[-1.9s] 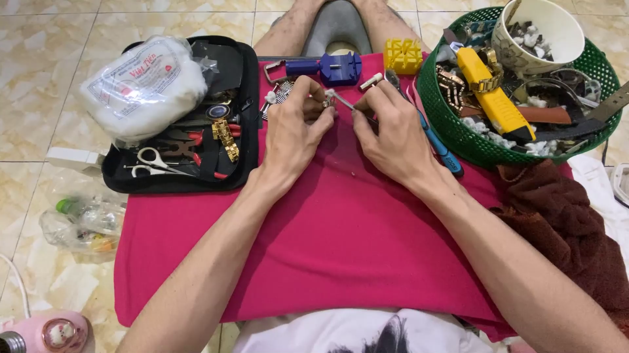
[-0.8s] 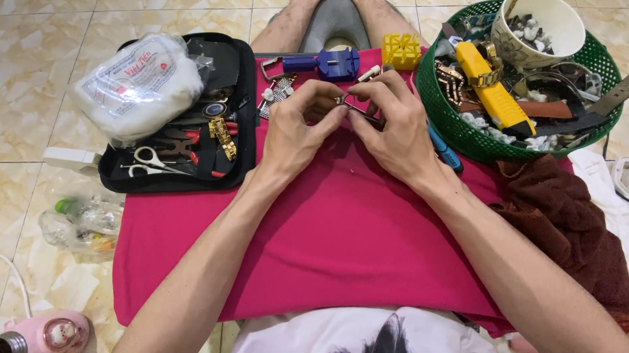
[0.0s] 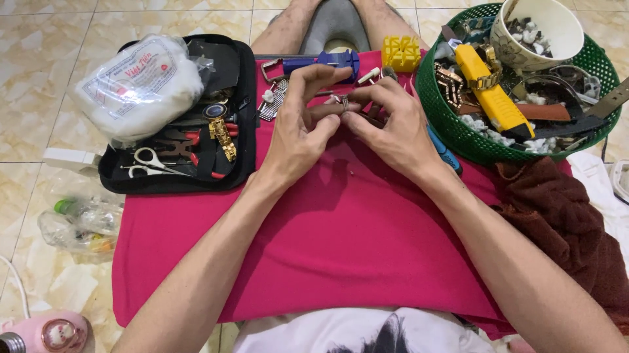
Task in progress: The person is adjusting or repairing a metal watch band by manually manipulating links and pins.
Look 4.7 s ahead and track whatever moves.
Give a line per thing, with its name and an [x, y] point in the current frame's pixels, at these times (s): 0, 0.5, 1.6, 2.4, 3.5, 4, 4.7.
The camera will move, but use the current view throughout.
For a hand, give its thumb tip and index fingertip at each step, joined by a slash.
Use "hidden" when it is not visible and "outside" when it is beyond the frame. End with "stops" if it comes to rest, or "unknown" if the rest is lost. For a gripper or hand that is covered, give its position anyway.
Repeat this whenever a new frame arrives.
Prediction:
curved metal tweezers: [371, 118] [373, 120] [369, 128] hidden [368, 121] [354, 119] [356, 119]
small silver watch clasp piece: [340, 101] [339, 103] hidden hidden [350, 102] [320, 90] [275, 65]
left hand: [333, 117]/[333, 78] [330, 124]/[319, 50] [345, 132]/[346, 57] [337, 136]/[353, 56] [356, 120]/[349, 96] [324, 100]/[316, 82] [285, 72]/[276, 72]
right hand: [346, 115]/[348, 98] [343, 120]/[345, 93] [339, 128]/[334, 114] [337, 137]/[336, 124] [348, 116]/[354, 91] [349, 118]/[351, 90] [344, 120]/[343, 105]

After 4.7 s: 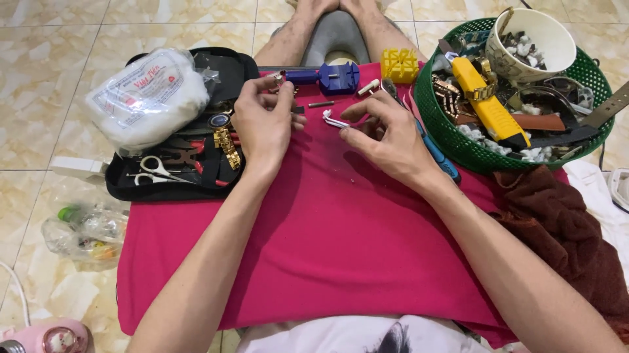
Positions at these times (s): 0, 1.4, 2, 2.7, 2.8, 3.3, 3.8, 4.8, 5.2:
curved metal tweezers: [356, 128] [364, 129] [366, 133] [364, 134] [363, 132] [369, 126] stops
small silver watch clasp piece: [278, 77] hidden hidden hidden hidden [266, 99] stops
square metal watch buckle: [275, 82] [275, 82] [279, 76] [273, 76] [285, 77] [327, 132] stops
small dark sandpaper scrap: [298, 109] [298, 109] [298, 109] [298, 109] [298, 109] [298, 109] hidden hidden [345, 125]
left hand: [288, 83]/[278, 84] [261, 94]/[253, 93] [273, 93]/[275, 82] [263, 85]/[266, 84] [279, 89]/[281, 86] [327, 143]/[322, 131] [308, 113]/[313, 109] [339, 126]/[333, 109] [335, 145]/[326, 112]
right hand: [345, 130]/[343, 116] [362, 125]/[357, 121] [353, 130]/[355, 125] [349, 134]/[349, 122] [350, 133]/[348, 121] [369, 124]/[363, 117] [358, 126]/[354, 117] [349, 126]/[343, 113] [351, 124]/[351, 122]

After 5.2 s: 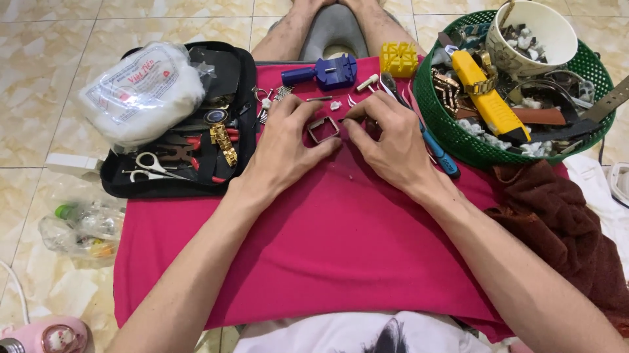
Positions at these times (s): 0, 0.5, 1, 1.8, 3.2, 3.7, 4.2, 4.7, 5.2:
square metal watch buckle: [323, 129] [308, 116] [332, 123] [332, 129] stops
small dark sandpaper scrap: [343, 120] [355, 117] [348, 117] hidden hidden hidden hidden hidden hidden
left hand: [333, 140]/[324, 106] [325, 105]/[331, 97] [340, 148]/[334, 96] [340, 144]/[332, 134] [339, 146]/[331, 140] stops
right hand: [348, 118]/[349, 117] [360, 117]/[353, 100] [353, 120]/[346, 111] [345, 121]/[340, 112] [350, 113]/[352, 105] [344, 118]/[341, 108] [342, 119]/[336, 108] [340, 124]/[332, 113] [348, 116]/[339, 107]

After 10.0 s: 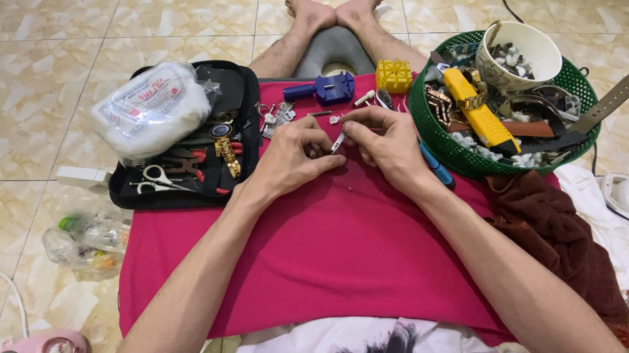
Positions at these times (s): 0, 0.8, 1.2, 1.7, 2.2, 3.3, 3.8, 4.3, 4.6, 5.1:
right hand: [348, 126]/[341, 119] [343, 128]/[339, 119] [341, 134]/[336, 121] [347, 127]/[341, 117] [338, 136]/[334, 127] [338, 141]/[334, 132] [347, 129]/[341, 120] [343, 130]/[340, 122] [347, 127]/[342, 119] [340, 137]/[335, 129]

